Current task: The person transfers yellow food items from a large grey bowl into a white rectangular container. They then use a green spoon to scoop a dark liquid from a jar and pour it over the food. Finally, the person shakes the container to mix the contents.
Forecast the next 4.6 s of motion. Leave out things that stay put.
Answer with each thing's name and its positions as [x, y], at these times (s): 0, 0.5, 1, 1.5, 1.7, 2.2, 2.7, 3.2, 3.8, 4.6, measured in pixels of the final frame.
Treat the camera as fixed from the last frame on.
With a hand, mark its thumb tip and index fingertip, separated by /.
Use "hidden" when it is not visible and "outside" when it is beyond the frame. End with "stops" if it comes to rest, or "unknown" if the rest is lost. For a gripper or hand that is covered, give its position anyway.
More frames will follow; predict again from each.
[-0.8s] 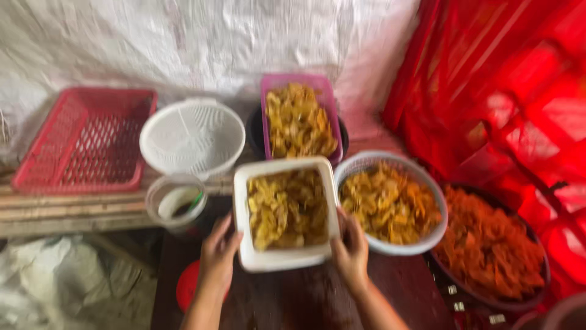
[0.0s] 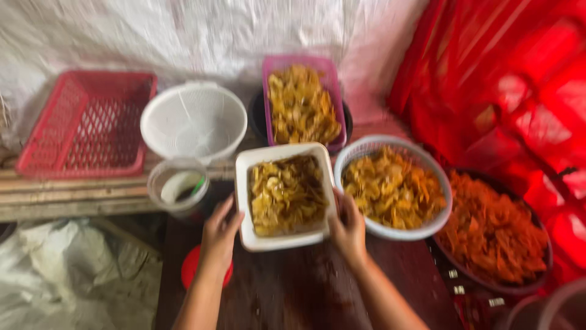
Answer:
left hand: [244, 219]/[240, 199] [245, 212]/[242, 192] [244, 209]/[241, 189] [245, 206]/[241, 186] [244, 202]/[241, 183] [242, 200]/[239, 181] [240, 201]/[238, 182] [244, 209]/[240, 189] [244, 210]/[239, 189] [240, 218]/[237, 198]
right hand: [334, 218]/[335, 194] [337, 214]/[340, 186] [337, 212]/[341, 185] [338, 208]/[342, 182] [338, 206]/[340, 177] [337, 202]/[339, 175] [334, 205]/[338, 178] [336, 212]/[338, 184] [336, 212]/[339, 185] [333, 222]/[334, 194]

